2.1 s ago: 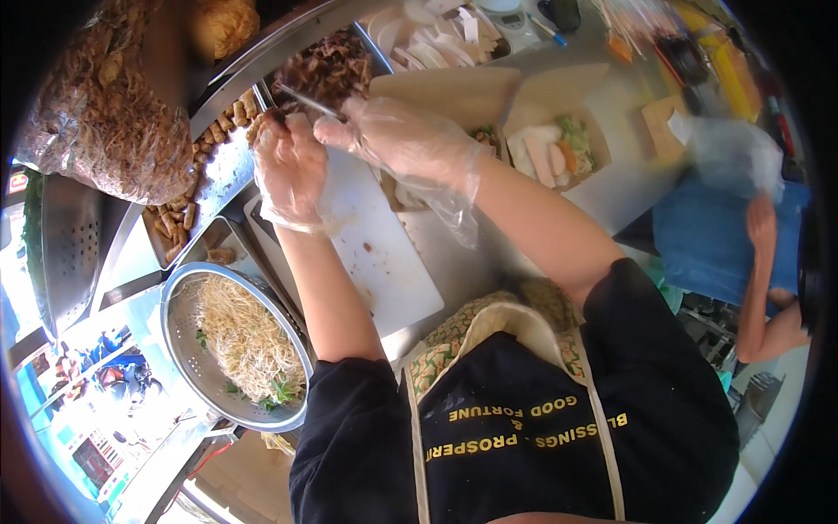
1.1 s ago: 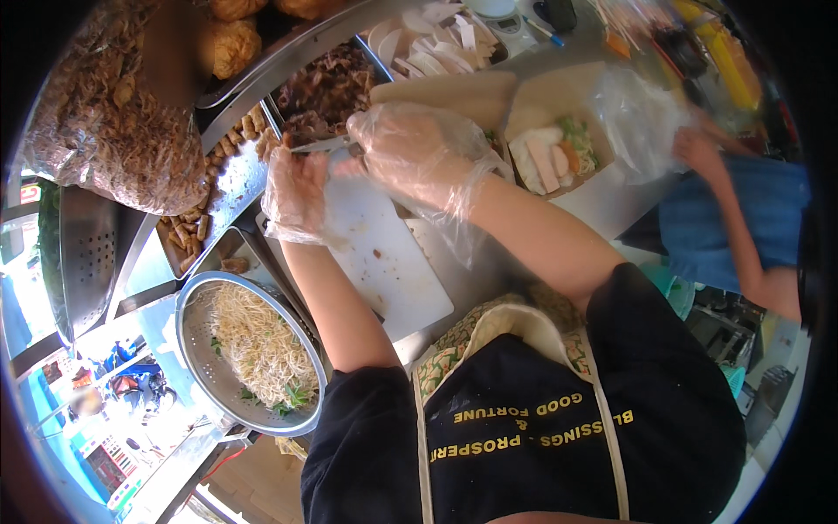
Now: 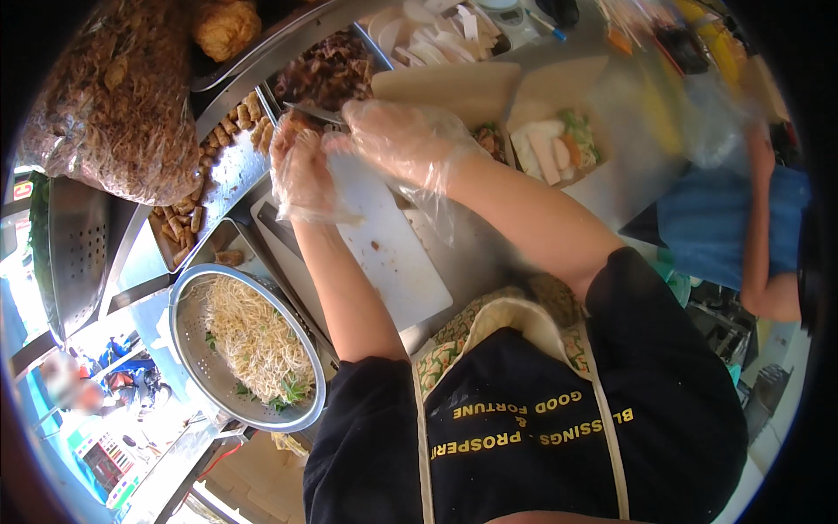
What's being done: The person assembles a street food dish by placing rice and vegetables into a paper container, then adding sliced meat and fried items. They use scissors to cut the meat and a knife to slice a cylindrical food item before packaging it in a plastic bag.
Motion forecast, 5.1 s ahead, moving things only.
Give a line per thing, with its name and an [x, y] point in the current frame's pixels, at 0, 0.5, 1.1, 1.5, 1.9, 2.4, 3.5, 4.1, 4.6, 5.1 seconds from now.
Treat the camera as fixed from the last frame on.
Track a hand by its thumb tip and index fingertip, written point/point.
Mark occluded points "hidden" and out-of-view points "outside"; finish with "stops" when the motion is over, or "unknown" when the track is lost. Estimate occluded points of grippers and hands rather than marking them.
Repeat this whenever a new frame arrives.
metal scissors: [330, 119] [325, 129] [318, 122] [331, 107] [382, 155] [462, 178] [444, 154] [595, 184] [607, 195] [606, 191]
piece of grilled meat: [301, 122] [292, 120] [287, 116] [279, 126] [274, 114] hidden hidden hidden hidden hidden
handful of grilled meat: hidden hidden hidden hidden hidden hidden [351, 146] [533, 118] [569, 144] [565, 145]
left hand: [309, 131]/[294, 113] [281, 132]/[271, 123] [287, 120]/[274, 111] [267, 135]/[269, 122] [264, 109]/[267, 106] [318, 115]/[302, 119] [369, 136]/[375, 118] [574, 128]/[566, 120] [603, 148]/[602, 138] [588, 149]/[594, 138]
right hand: [343, 147]/[364, 128] [334, 158]/[362, 126] [329, 148]/[354, 129] [320, 137]/[350, 138] [377, 126]/[392, 182] [477, 173]/[472, 218] [447, 177]/[467, 180] [593, 193]/[601, 208] [606, 197]/[608, 224] [605, 191]/[606, 220]

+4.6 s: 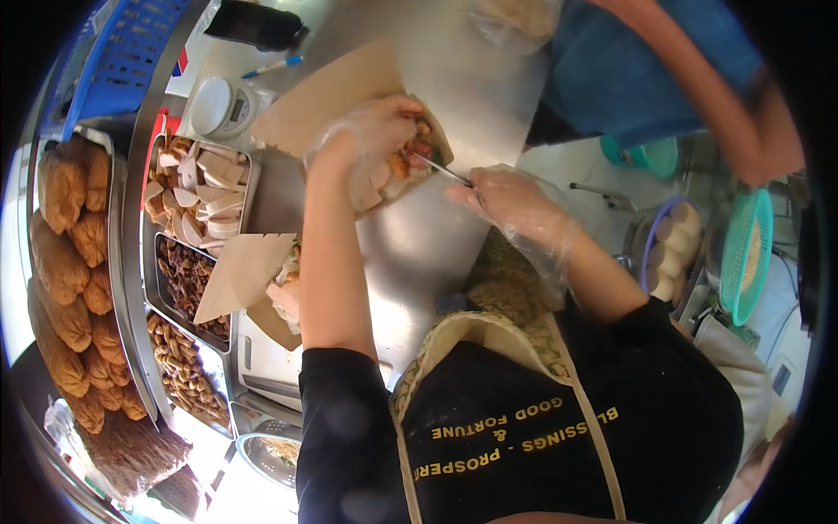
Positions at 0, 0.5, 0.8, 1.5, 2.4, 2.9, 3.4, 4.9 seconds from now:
metal scissors: [457, 178] [452, 174] [450, 175] [305, 201] [331, 227] [343, 257] [340, 267] [362, 278]
handful of grilled meat: [411, 126] [408, 132] [411, 136] [401, 145] stops
brown paper food box: [364, 131] [364, 131] [364, 131] [368, 121] [340, 168] [335, 194] stops
left hand: [416, 133]/[415, 111] [403, 149]/[404, 126] [406, 164]/[420, 137] [261, 313]/[260, 304] [218, 325]/[214, 319] [216, 280]/[204, 269] [200, 281]/[191, 270] [212, 258]/[209, 247]
right hand: [449, 191]/[486, 197] [443, 187]/[481, 195] [440, 189]/[482, 199] [339, 204]/[350, 187] [314, 255]/[336, 224] [329, 282]/[344, 258] [339, 292]/[341, 266] [357, 306]/[360, 274]

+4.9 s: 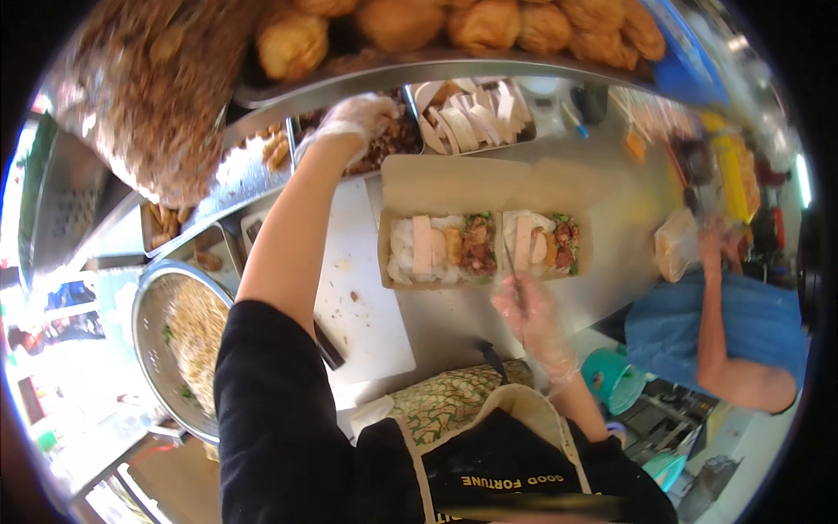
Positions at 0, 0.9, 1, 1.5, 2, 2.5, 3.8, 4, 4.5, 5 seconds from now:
metal scissors: [517, 286] [495, 276] [524, 278] [573, 277] [571, 279] [544, 299] [400, 222] [419, 256] [436, 254] [392, 210]
small portion of grilled meat: hidden [457, 226] [493, 235] [556, 239] [553, 236] [565, 254] stops
fried spring roll: hidden hidden hidden hidden hidden hidden [346, 164] [387, 204] [401, 221] [344, 194]
left hand: [384, 123]/[391, 114] [439, 217]/[449, 205] [479, 228]/[488, 217] [543, 230]/[546, 218] [547, 248]/[547, 225] [322, 177]/[309, 182] [316, 169]/[322, 156] [350, 207]/[360, 198] [386, 231]/[395, 215] [324, 200]/[334, 188]
right hand: [493, 298]/[509, 281] [489, 303]/[502, 289] [518, 306]/[535, 294] [568, 296]/[587, 292] [567, 293]/[585, 298] [539, 321]/[557, 308] [401, 259]/[430, 260] [415, 288]/[445, 279] [436, 288]/[466, 255] [394, 249]/[424, 219]

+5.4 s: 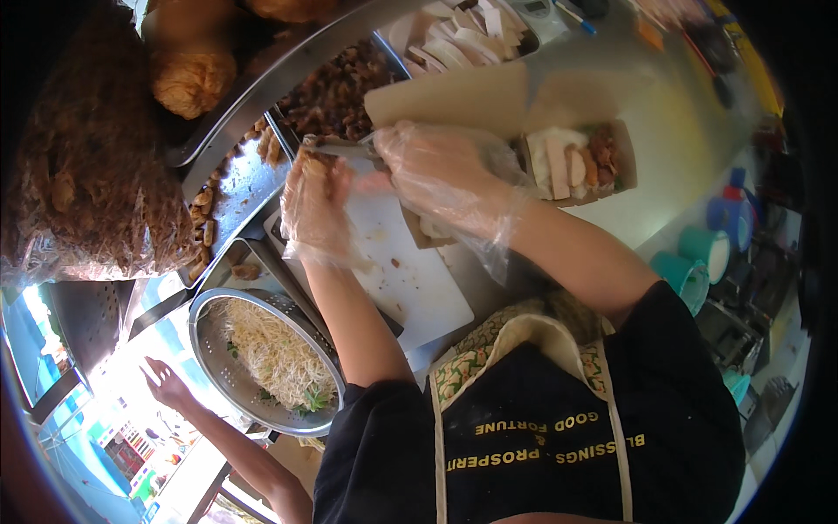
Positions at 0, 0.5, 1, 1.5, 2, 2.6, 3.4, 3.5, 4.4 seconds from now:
metal scissors: [360, 151] [429, 268] [494, 254] [505, 250] stops
fried spring roll: [314, 160] [319, 206] [466, 185] hidden hidden hidden [485, 190] stops
left hand: [309, 159]/[312, 148] [316, 200]/[319, 188] [481, 199]/[471, 190] [420, 184]/[410, 160] [142, 203]/[89, 198] [152, 199]/[111, 187] [169, 208]/[138, 194] [209, 221]/[181, 205] [376, 216]/[364, 200]
right hand: [370, 187]/[398, 156] [442, 298]/[469, 267] [508, 267]/[509, 251] [519, 245]/[499, 232] unknown

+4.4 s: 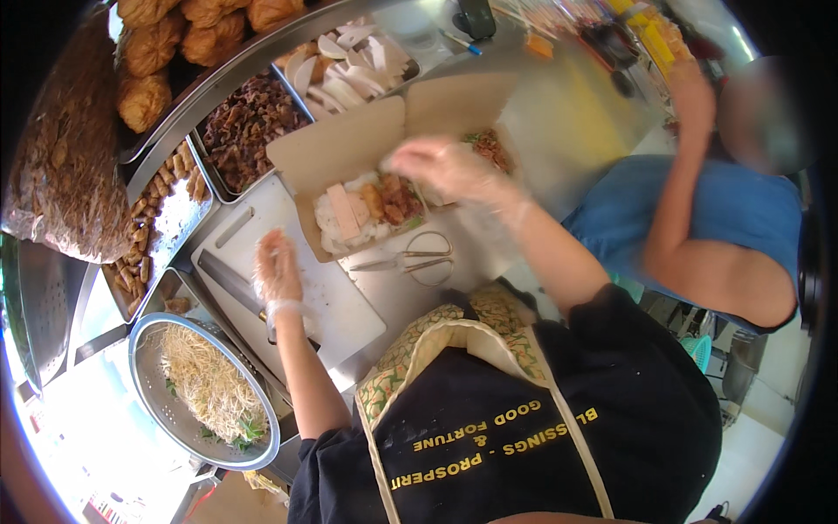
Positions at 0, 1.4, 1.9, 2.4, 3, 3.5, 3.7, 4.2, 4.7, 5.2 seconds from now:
pinch of fried shallots: [399, 168] hidden hidden [504, 148] stops
cylindrical pork roll: hidden hidden hidden [604, 384] [604, 384] [596, 382] [586, 384] [585, 385] [585, 385] [602, 376]
left hand: [287, 243]/[276, 229] [370, 231]/[347, 208] [346, 264]/[334, 244] [404, 242]/[403, 226] [497, 279]/[498, 260] [488, 285]/[492, 272] [485, 280]/[488, 270] [521, 302]/[520, 296] [576, 346]/[568, 337] [572, 344]/[563, 339]

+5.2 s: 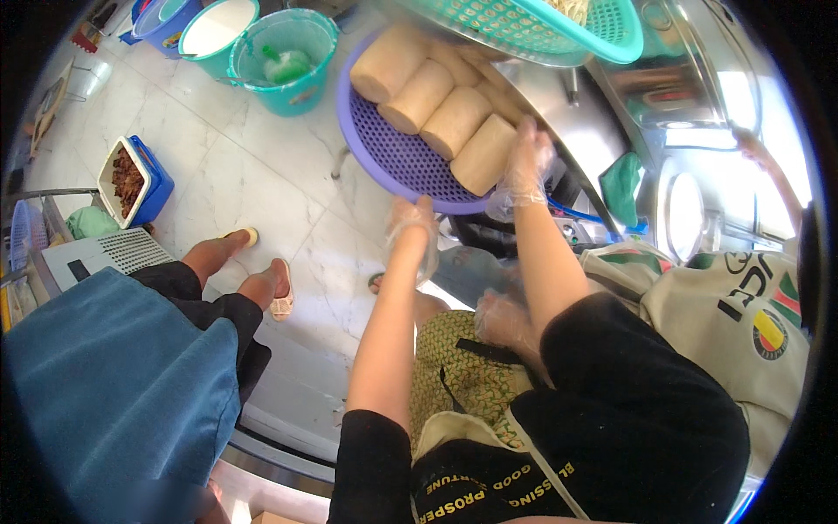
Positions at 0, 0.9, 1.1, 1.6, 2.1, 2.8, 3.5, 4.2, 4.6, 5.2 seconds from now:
cylindrical pork roll: [484, 155] [489, 150] [485, 148] [387, 387] outside outside outside outside outside outside
left hand: [421, 198]/[413, 202] [388, 266]/[379, 259] [375, 300]/[366, 294] [374, 398]/[338, 385] outside [504, 517]/[489, 513] [480, 522]/[467, 512] outside/[465, 509] outside/[464, 509] outside
right hand: [528, 118]/[524, 140] [479, 139]/[504, 124] [501, 134]/[488, 131] [368, 298]/[364, 306] outside outside/[417, 522] outside outside outside/[419, 518] outside/[428, 521]

